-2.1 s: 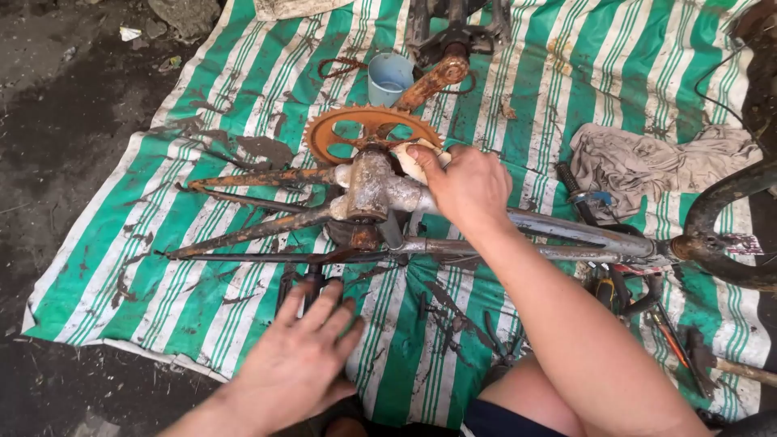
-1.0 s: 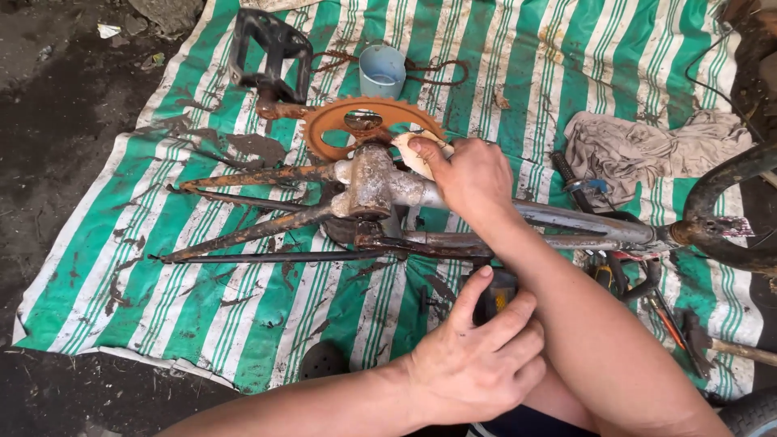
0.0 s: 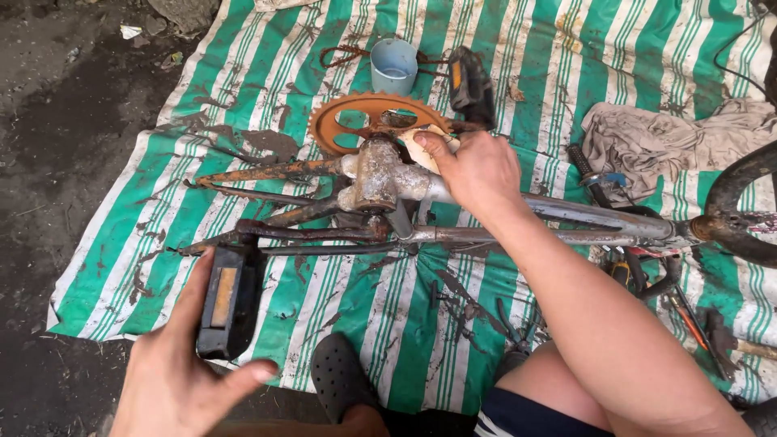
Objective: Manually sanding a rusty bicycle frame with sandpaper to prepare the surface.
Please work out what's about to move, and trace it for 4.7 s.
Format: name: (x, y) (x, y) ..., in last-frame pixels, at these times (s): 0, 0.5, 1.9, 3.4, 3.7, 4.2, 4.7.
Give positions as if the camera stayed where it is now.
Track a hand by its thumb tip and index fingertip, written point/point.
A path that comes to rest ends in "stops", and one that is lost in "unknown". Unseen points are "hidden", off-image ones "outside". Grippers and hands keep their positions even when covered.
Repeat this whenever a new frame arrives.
rusty crankset with black pedals: (380, 130) (378, 127) (376, 127) (375, 129) (375, 131) (396, 136) (371, 130)
left hand: (267, 366)/(204, 250) (420, 353)/(412, 324) (355, 293)/(381, 313) (325, 333)/(344, 325) (386, 340)/(437, 323) (326, 373)/(318, 305) (324, 306)/(364, 316)

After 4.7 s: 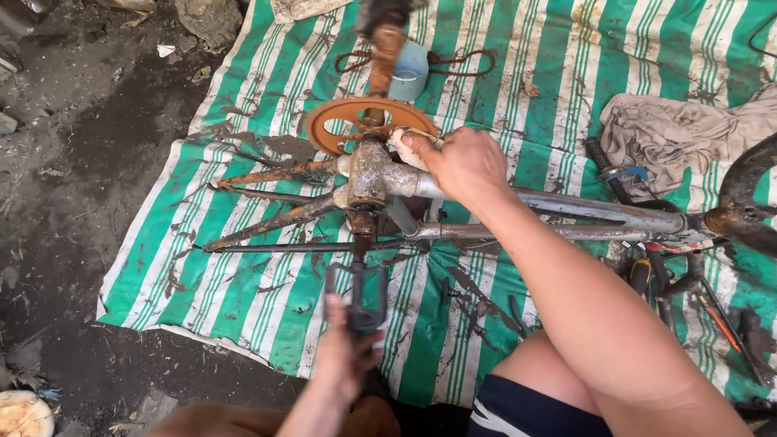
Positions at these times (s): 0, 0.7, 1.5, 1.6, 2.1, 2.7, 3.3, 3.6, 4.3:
left hand: (327, 297)/(367, 308) (463, 394)/(503, 350) (359, 330)/(281, 285) (341, 331)/(277, 282) (526, 372)/(432, 276) (235, 324)/(263, 303) (455, 345)/(503, 340) (210, 340)/(255, 288) (312, 334)/(210, 319)

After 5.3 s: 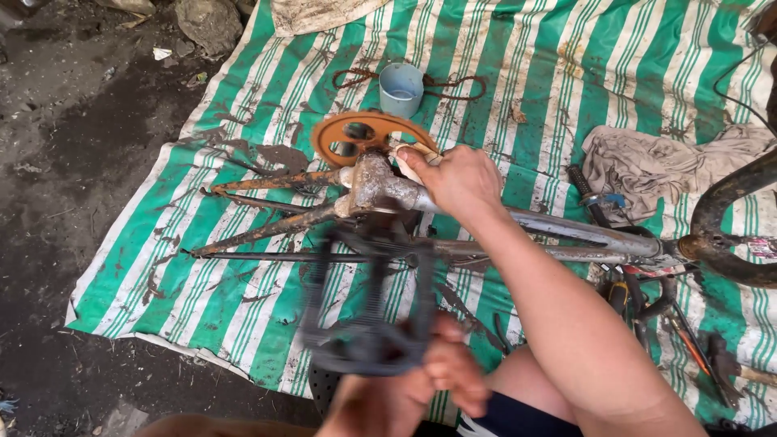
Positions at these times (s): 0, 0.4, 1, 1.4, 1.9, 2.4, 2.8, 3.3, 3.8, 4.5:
left hand: (354, 378)/(461, 335) (270, 299)/(335, 328) (342, 320)/(245, 307) (422, 340)/(338, 302) (439, 402)/(439, 312) (285, 319)/(288, 317) (464, 371)/(482, 349) (201, 328)/(287, 313) (423, 345)/(447, 352) (208, 325)/(284, 323)

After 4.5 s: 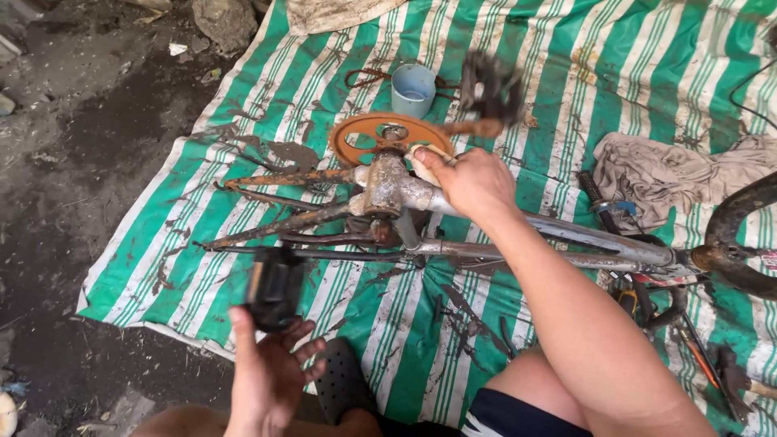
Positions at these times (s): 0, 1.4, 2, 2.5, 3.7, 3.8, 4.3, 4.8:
cream-backed piece of sandpaper: (424, 164) (423, 162) (425, 165) (424, 164) (528, 372) (538, 356) (521, 240) (519, 179)
left hand: (224, 316)/(297, 317) (340, 306)/(376, 347) (421, 391)/(460, 347) (319, 299)/(381, 337) (307, 356)/(315, 360) (281, 340)/(296, 349) (333, 270)/(320, 246) (303, 243)/(291, 232)
right hand: (418, 147)/(458, 197) (416, 144)/(457, 195) (421, 152)/(457, 200) (417, 148)/(453, 201) (531, 366)/(529, 373) (543, 350)/(545, 365) (531, 234)/(543, 244) (525, 179)/(519, 174)

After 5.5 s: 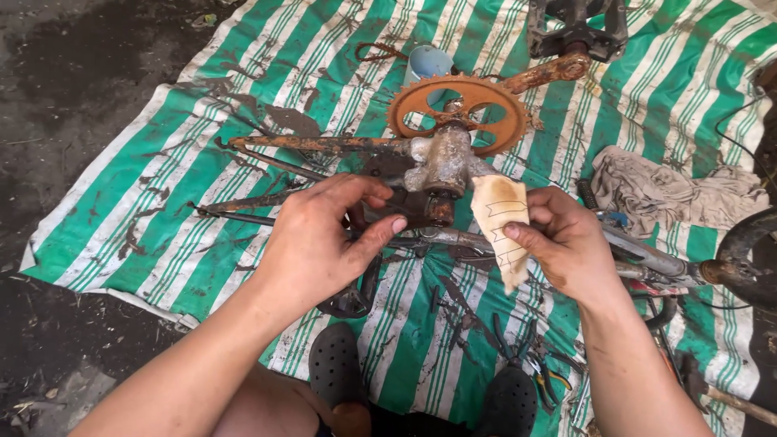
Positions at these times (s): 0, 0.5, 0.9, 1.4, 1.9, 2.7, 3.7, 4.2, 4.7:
cream-backed piece of sandpaper: (501, 225) (495, 227) (457, 260) (464, 284) (457, 247) (462, 223) (500, 141) (502, 140) (496, 134)
left hand: (399, 222)/(387, 199) (413, 220)/(402, 195) (446, 245)/(440, 219) (454, 257)/(459, 268) (430, 213)/(424, 203) (439, 202)/(435, 199) (442, 148)/(409, 112) (405, 259)/(334, 203) (364, 297)/(342, 266)
right hand: (509, 230)/(514, 211) (504, 225)/(506, 215) (465, 262)/(480, 253) (494, 239)/(453, 230) (516, 232)/(519, 207) (447, 244)/(467, 203) (490, 166)/(519, 115) (504, 177)/(496, 117) (503, 153)/(499, 105)

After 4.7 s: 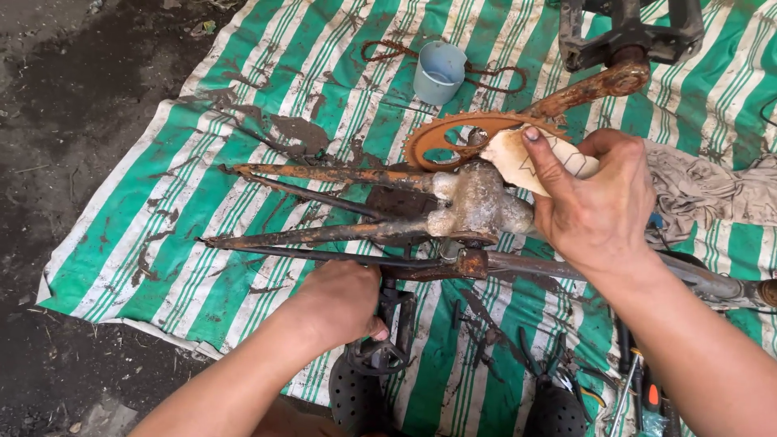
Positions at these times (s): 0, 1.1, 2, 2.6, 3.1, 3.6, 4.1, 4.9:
cream-backed piece of sandpaper: (528, 159) (547, 156) (514, 152) (521, 153) (502, 149) (521, 154) (504, 147) (480, 147)
left hand: (385, 340)/(360, 304) (369, 337)/(338, 303) (365, 333)/(334, 299) (361, 323)/(326, 293) (362, 320)/(323, 292) (367, 296)/(314, 287) (357, 286)/(318, 288) (367, 286)/(318, 288)
right hand: (536, 177)/(533, 129) (566, 140)/(564, 131) (543, 137)/(527, 121) (543, 133)/(546, 120) (534, 138)/(524, 118) (562, 145)/(543, 125) (523, 133)/(539, 123) (508, 137)/(499, 120)

